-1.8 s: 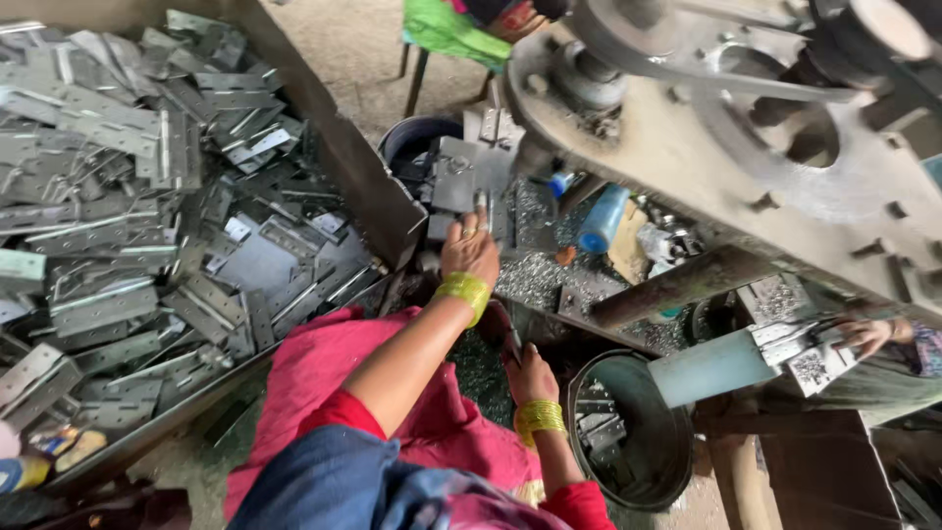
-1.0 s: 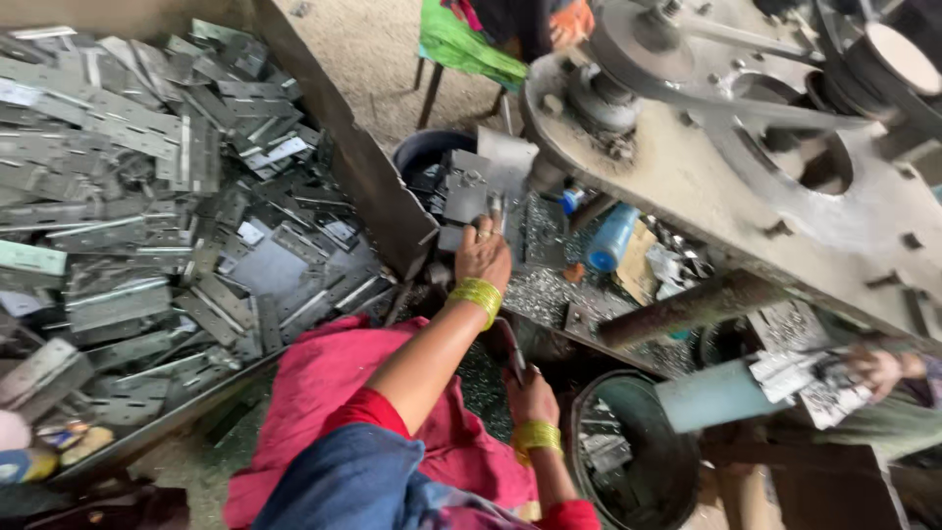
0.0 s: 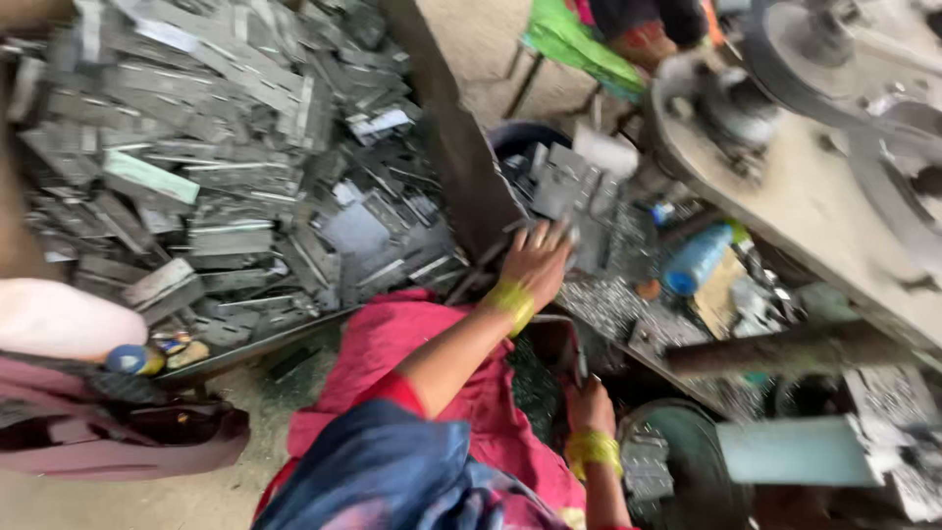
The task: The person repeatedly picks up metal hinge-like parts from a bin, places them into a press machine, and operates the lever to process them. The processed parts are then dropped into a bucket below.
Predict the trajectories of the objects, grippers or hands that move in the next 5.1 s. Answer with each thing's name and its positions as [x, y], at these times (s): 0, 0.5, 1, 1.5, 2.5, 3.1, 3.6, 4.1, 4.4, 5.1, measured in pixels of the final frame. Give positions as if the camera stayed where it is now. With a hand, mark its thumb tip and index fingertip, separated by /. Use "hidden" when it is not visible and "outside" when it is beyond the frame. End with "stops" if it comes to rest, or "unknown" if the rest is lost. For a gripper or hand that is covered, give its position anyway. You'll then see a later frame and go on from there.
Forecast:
bent metal press lever: [574, 346] [581, 337] [573, 344] [584, 334] [583, 340] [574, 347] [570, 348] [571, 346] [594, 330] [594, 330]
steel hinge: hidden [369, 255] [568, 253] [578, 237] [581, 215] [587, 206] [585, 202] [589, 184] [574, 267] [575, 245]
left hand: [564, 258]/[576, 237] [390, 270]/[378, 252] [552, 237]/[552, 231] [569, 273]/[562, 265] [571, 246]/[569, 234] [572, 245]/[570, 230] [569, 240]/[571, 229] [575, 224]/[573, 215] [549, 285]/[562, 269] [561, 283]/[557, 265]
right hand: [564, 379]/[582, 387] [569, 377]/[588, 383] [568, 375]/[580, 379] [584, 355]/[604, 361] [574, 368]/[591, 368] [570, 370]/[586, 376] [567, 374]/[577, 377] [560, 382]/[572, 382] [613, 326]/[643, 318] [629, 326]/[638, 329]

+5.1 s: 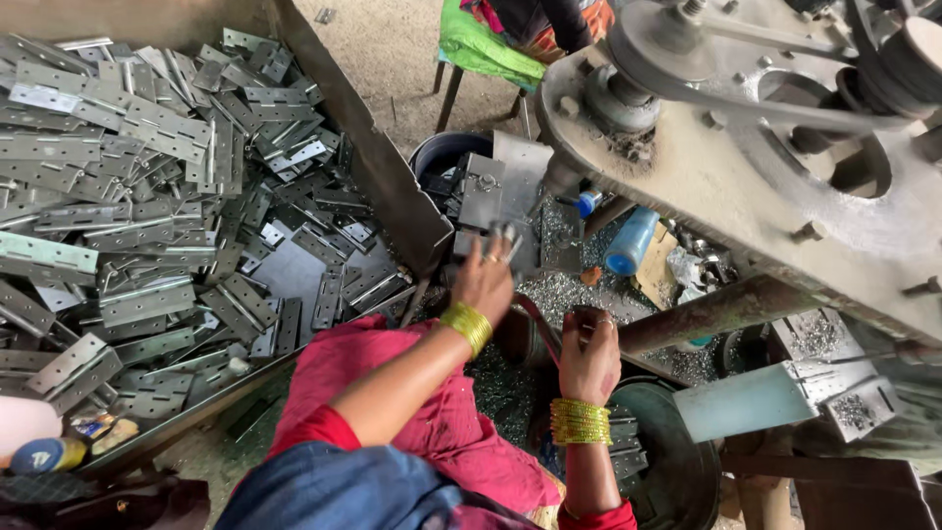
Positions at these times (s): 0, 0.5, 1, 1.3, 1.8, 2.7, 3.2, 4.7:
bent metal press lever: [542, 325] [538, 322] [541, 331] [535, 342] [542, 334] [548, 325] [541, 321] [527, 339]
steel hinge: [511, 246] [516, 224] [514, 218] [513, 203] [509, 194] [516, 174] stops
steel hinge: hidden hidden hidden hidden hidden [325, 281] [310, 284] [511, 233]
left hand: [507, 284]/[500, 267] [526, 246]/[512, 240] [511, 260]/[509, 245] [511, 249]/[512, 239] [511, 233]/[511, 208] [342, 282]/[336, 274] [314, 272]/[317, 274] [511, 262]/[504, 254]
right hand: [572, 315]/[582, 317] [547, 342]/[566, 334] [539, 360]/[553, 361] [532, 364]/[549, 364] [540, 367]/[556, 367] [577, 316]/[585, 316] [562, 313]/[573, 315] [528, 374]/[546, 372]

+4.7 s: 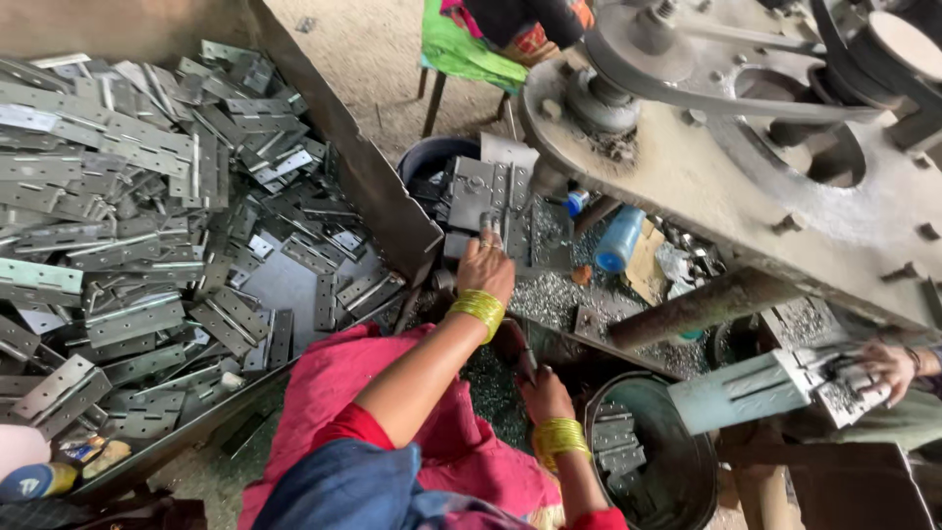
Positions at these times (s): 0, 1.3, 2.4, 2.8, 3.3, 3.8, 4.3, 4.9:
steel hinge: [500, 236] [509, 225] [505, 211] [502, 194] [502, 273] [504, 244] [505, 237] [506, 234]
left hand: [502, 265]/[494, 257] [501, 265]/[503, 242] [505, 236]/[506, 216] [509, 229]/[506, 213] [499, 287]/[509, 276] [503, 269]/[499, 260] [515, 252]/[502, 254] [508, 263]/[501, 265]
right hand: [524, 375]/[540, 373] [528, 367]/[545, 366] [518, 372]/[532, 372] [518, 373]/[530, 374] [555, 328]/[576, 314] [522, 348]/[548, 341] [520, 376]/[536, 372] [523, 371]/[537, 373]

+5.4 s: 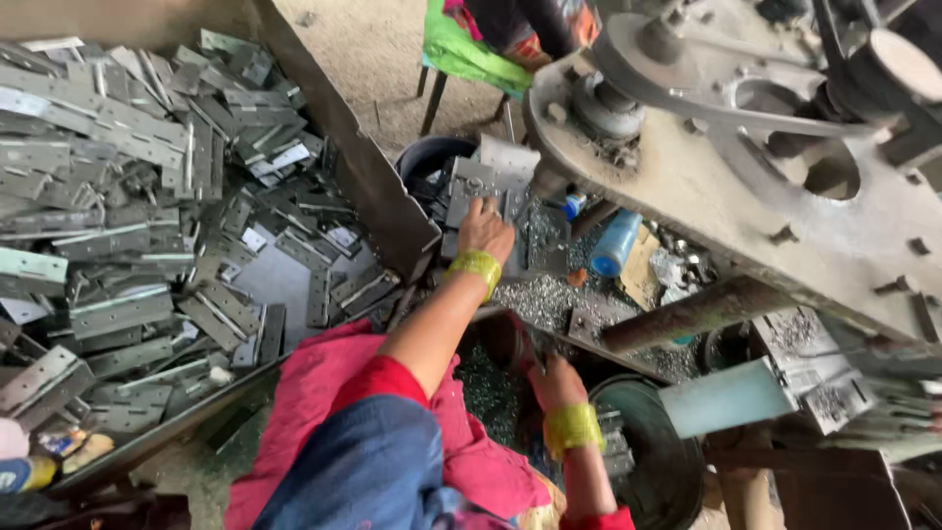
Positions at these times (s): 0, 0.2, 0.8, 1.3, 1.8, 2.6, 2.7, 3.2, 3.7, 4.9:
bent metal press lever: [524, 339] [512, 352] [516, 349] [514, 350] [536, 319] [542, 305] [542, 305] [522, 320] [514, 352] [514, 358]
steel hinge: [500, 209] [502, 212] [496, 190] [506, 194] stops
steel hinge: hidden hidden hidden hidden [348, 291] [383, 333] [414, 315] [500, 253] [499, 233] [502, 195]
left hand: [504, 233]/[496, 238] [491, 247]/[486, 250] [508, 227]/[501, 211] [508, 222]/[503, 215] [355, 286]/[355, 271] [373, 340]/[381, 320] [409, 322]/[419, 303] [513, 281]/[486, 273] [500, 259]/[492, 249] [508, 231]/[503, 216]
right hand: [524, 371]/[534, 370] [514, 376]/[533, 373] [515, 383]/[529, 382] [506, 379]/[522, 384] [558, 303]/[571, 300] [404, 338]/[400, 327] [426, 327]/[443, 298] [539, 349]/[543, 338] [511, 382]/[525, 384] [517, 376]/[530, 380]

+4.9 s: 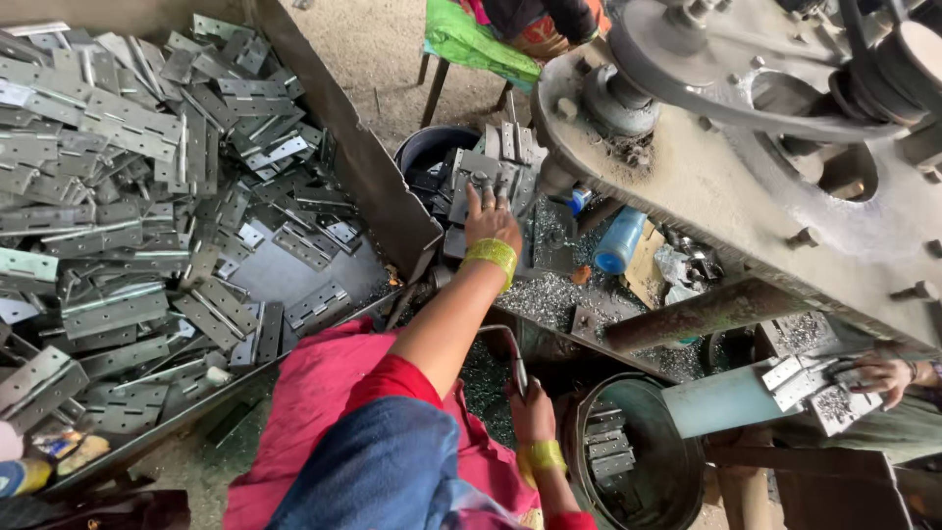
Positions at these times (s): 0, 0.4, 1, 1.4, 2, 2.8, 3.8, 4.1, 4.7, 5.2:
bent metal press lever: [515, 353] [531, 323] [534, 323] [530, 319] [526, 338] [532, 329] [528, 326] [543, 313] [552, 303] [534, 295]
steel hinge: [505, 188] [507, 243] [515, 233] [513, 226] [508, 237] [506, 198] [506, 186] stops
steel hinge: [316, 306] [316, 306] [316, 306] [316, 306] [316, 306] [316, 306] [316, 306] [326, 288] [397, 316] [504, 248]
left hand: [511, 226]/[506, 210] [493, 269]/[500, 242] [513, 251]/[510, 232] [527, 249]/[504, 243] [501, 269]/[492, 275] [507, 235]/[497, 243] [441, 278]/[452, 261] [351, 307]/[332, 263] [404, 307]/[401, 287] [505, 266]/[517, 255]
right hand: [519, 372]/[531, 376] [551, 332]/[580, 311] [556, 315]/[578, 305] [533, 324]/[554, 307] [519, 371]/[533, 366] [524, 363]/[538, 360] [551, 349]/[571, 334] [573, 303]/[587, 292] [409, 342]/[404, 335] [535, 314]/[556, 293]

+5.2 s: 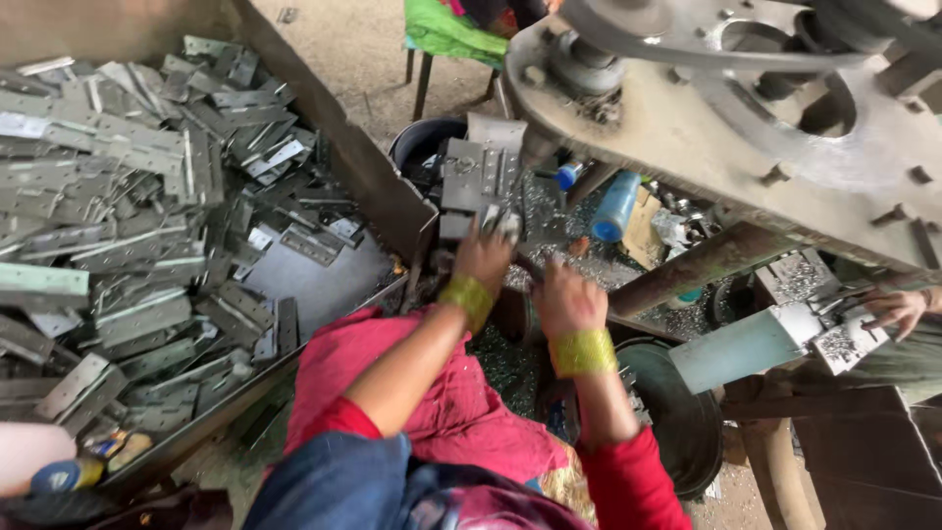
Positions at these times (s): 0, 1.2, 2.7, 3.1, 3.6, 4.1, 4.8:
bent metal press lever: [533, 271] [526, 324] [528, 309] [533, 287] [532, 290] [525, 315] [530, 315]
steel hinge: [497, 227] [499, 200] [491, 173] [516, 202] [502, 219] [502, 209] [495, 181]
left hand: [503, 247]/[513, 235] [499, 233]/[496, 208] [492, 213]/[490, 193] [531, 209]/[546, 191] [512, 250]/[498, 248] [506, 236]/[492, 236] [501, 221]/[498, 215]
right hand: [536, 289]/[554, 266] [527, 347]/[543, 347] [533, 337]/[557, 325] [555, 269]/[587, 241] [556, 278]/[584, 261] [525, 340]/[544, 333] [535, 341]/[548, 339]

